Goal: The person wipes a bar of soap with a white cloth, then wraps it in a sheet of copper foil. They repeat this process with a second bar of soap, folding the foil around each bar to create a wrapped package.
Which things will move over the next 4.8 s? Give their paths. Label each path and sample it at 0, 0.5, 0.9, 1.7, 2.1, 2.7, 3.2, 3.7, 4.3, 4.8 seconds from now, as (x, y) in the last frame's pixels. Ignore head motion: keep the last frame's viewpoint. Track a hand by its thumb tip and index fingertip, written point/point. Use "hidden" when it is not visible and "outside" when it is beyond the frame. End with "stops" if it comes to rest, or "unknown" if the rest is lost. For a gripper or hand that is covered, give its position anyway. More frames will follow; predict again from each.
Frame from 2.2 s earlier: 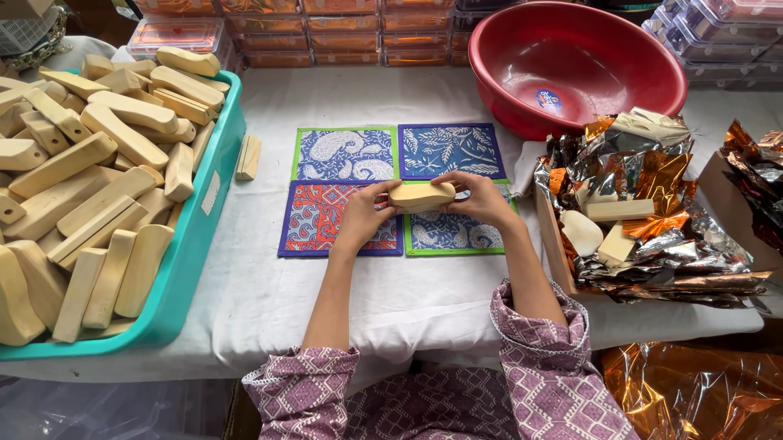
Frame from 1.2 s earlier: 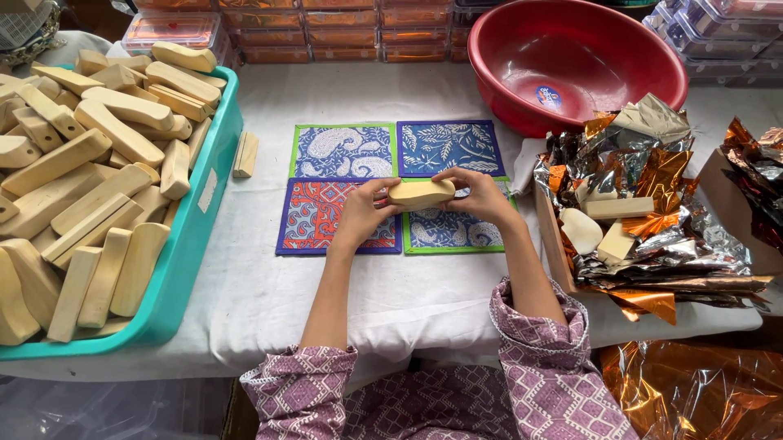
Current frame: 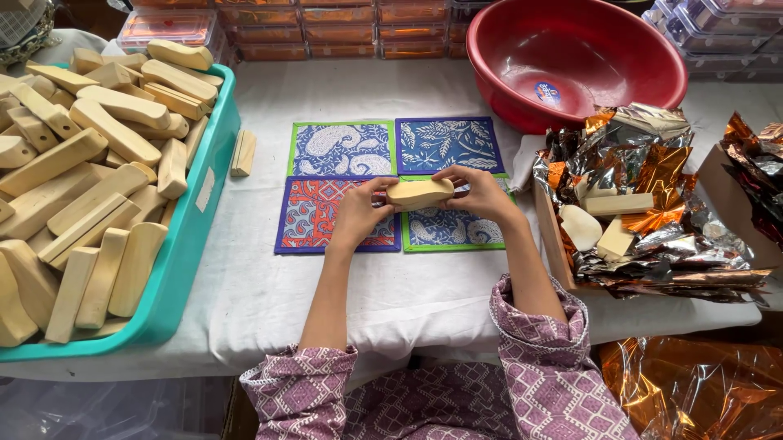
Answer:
copper and silver foil sheet: hidden hidden hidden (636, 145) (628, 158) (641, 152) (727, 101) (561, 58) (419, 152) (398, 170)
left hand: (397, 211)/(396, 181) (396, 206)/(397, 176) (399, 208)/(397, 179) (399, 209)/(396, 179) (401, 207)/(397, 178) (399, 206)/(396, 177) (399, 207)/(396, 177) (408, 204)/(388, 162) (384, 172)/(378, 169) (384, 177)/(353, 157)
right hand: (438, 210)/(432, 180) (567, 136)/(604, 94) (648, 174)/(674, 142) (664, 169)/(667, 163) (631, 180)/(667, 178) (713, 154)/(729, 155) outside (690, 31)/(684, 39) (485, 145)/(479, 151) (459, 153)/(457, 163)

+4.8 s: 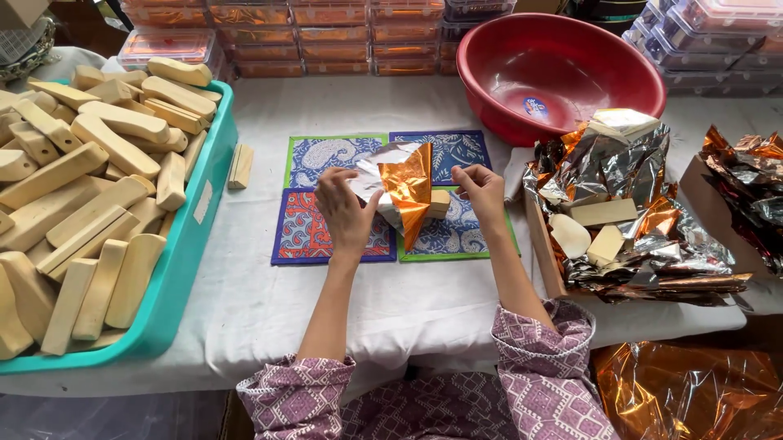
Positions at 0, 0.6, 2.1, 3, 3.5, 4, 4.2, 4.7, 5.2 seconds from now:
stacked pale wooden bars: (434, 203) (433, 202) (410, 214) (457, 172) (464, 156) (427, 183) (423, 197) (403, 210) (406, 209)
copper and silver foil sheet: (398, 183) (390, 180) (383, 178) (340, 170) (407, 186) (400, 196) (400, 181) stops
left hand: (384, 191)/(354, 171) (417, 212)/(400, 197) (380, 190)/(365, 171) (377, 191)/(375, 173) (427, 219)/(417, 183) (426, 241)/(386, 177) (411, 227)/(378, 172) (393, 225)/(391, 193) (394, 229)/(387, 196)
right hand: (455, 167)/(454, 177) (423, 213)/(422, 190) (408, 231)/(398, 196) (454, 188)/(469, 161) (460, 174)/(480, 147) (431, 199)/(435, 169) (428, 213)/(429, 183) (413, 234)/(414, 189) (419, 231)/(418, 184)

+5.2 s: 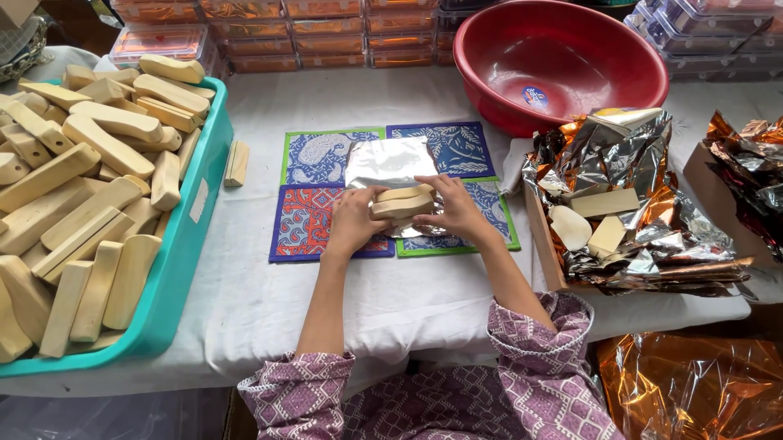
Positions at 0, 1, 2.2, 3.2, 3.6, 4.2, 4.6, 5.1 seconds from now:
copper and silver foil sheet: (391, 174) (388, 176) (394, 176) (393, 177) (399, 182) (400, 190) stops
left hand: (392, 224)/(384, 190) (384, 238)/(373, 188) (411, 250)/(407, 228) (410, 238)/(394, 196) (396, 217)/(392, 197) (394, 207)/(385, 205) (395, 202)/(379, 194) (412, 218)/(403, 205)
right hand: (417, 226)/(415, 178) (418, 226)/(412, 194) (422, 227)/(409, 192) (417, 225)/(408, 195) (420, 218)/(415, 199) (420, 205)/(423, 201) (425, 194)/(425, 200) (429, 190)/(428, 191)

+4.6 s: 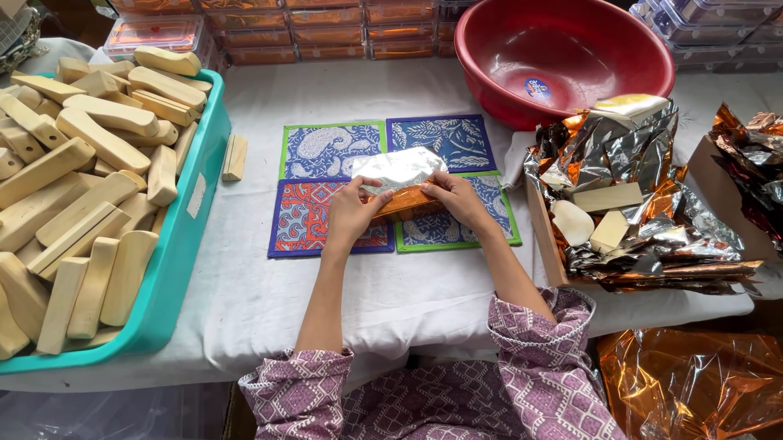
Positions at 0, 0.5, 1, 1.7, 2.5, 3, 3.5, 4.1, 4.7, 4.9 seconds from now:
left hand: (393, 194)/(376, 185) (411, 210)/(401, 197) (407, 204)/(401, 194) (404, 221)/(399, 189) (371, 187)/(356, 178) (368, 190)/(359, 171) (371, 187)/(343, 173) (380, 182)/(359, 169) (389, 195)/(373, 185) (390, 195)/(374, 192)
right hand: (423, 186)/(424, 191) (428, 181)/(426, 182) (416, 207)/(417, 189) (424, 216)/(419, 188) (426, 220)/(423, 186) (426, 220)/(424, 187) (426, 220)/(424, 187) (426, 221)/(424, 186) (419, 207)/(427, 169) (425, 195)/(449, 147)

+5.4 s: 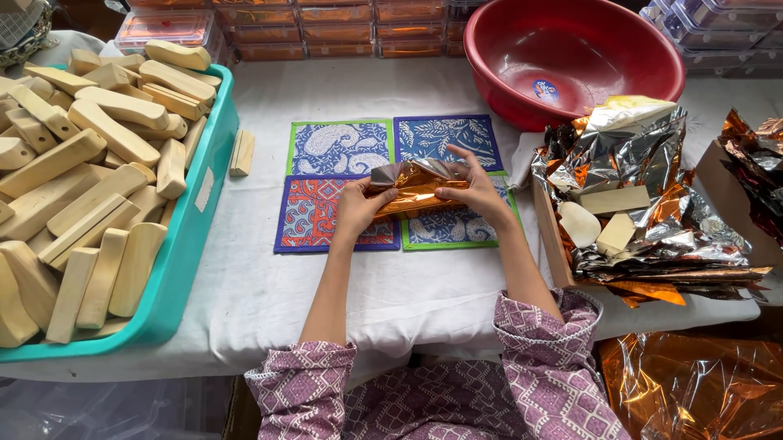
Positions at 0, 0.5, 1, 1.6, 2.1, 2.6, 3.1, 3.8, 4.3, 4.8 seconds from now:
copper and silver foil sheet: (417, 188) (417, 193) (417, 194) (422, 196) (422, 195) (423, 195) stops
left hand: (396, 193)/(390, 185) (395, 193)/(393, 187) (417, 203)/(403, 175) (414, 202)/(408, 196) (413, 197)/(407, 192) (413, 211)/(415, 187) (418, 210)/(413, 192) (416, 206)/(410, 190) stops
right hand: (433, 196)/(447, 145) (435, 194)/(438, 155) (437, 193)/(432, 175) (429, 198)/(428, 177) (428, 198)/(428, 189) (432, 189)/(433, 182) (443, 174)/(443, 178) (460, 155)/(469, 147) (427, 204)/(425, 184) (444, 168)/(448, 155)

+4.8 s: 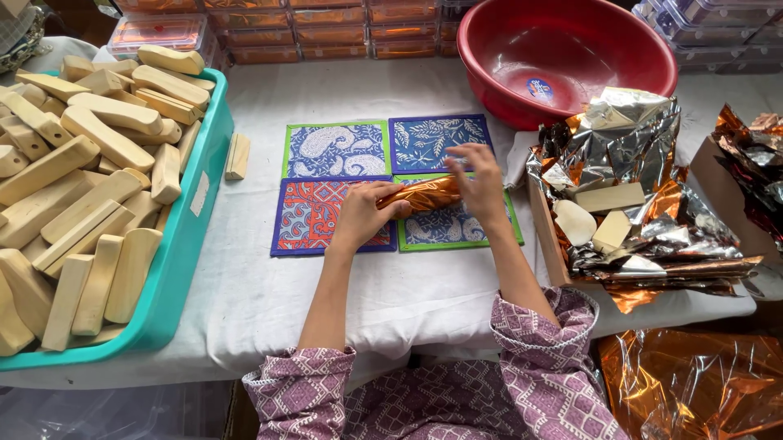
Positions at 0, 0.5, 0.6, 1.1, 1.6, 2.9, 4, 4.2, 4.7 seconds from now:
copper and silver foil sheet: (425, 194) (427, 195) (428, 194) (366, 158) (303, 137) (325, 138) stops
single pale wooden bar: (115, 112) (115, 112) (115, 112) (115, 112) (115, 112) (113, 117) (403, 192) (410, 186) (425, 175)
left hand: (408, 205)/(403, 187) (407, 206)/(403, 185) (407, 202)/(402, 184) (351, 169)/(340, 167) (290, 144)/(286, 153) (142, 126)/(150, 107) (407, 172)/(399, 160) (399, 166)/(385, 140) (174, 169)/(151, 134)
right hand: (441, 166)/(445, 153) (466, 161)/(479, 140) (475, 151)/(485, 137) (466, 150)/(474, 137) (460, 156)/(468, 139) (447, 167)/(454, 147) (401, 199)/(404, 155) (408, 190)/(409, 153) (422, 177)/(449, 144)

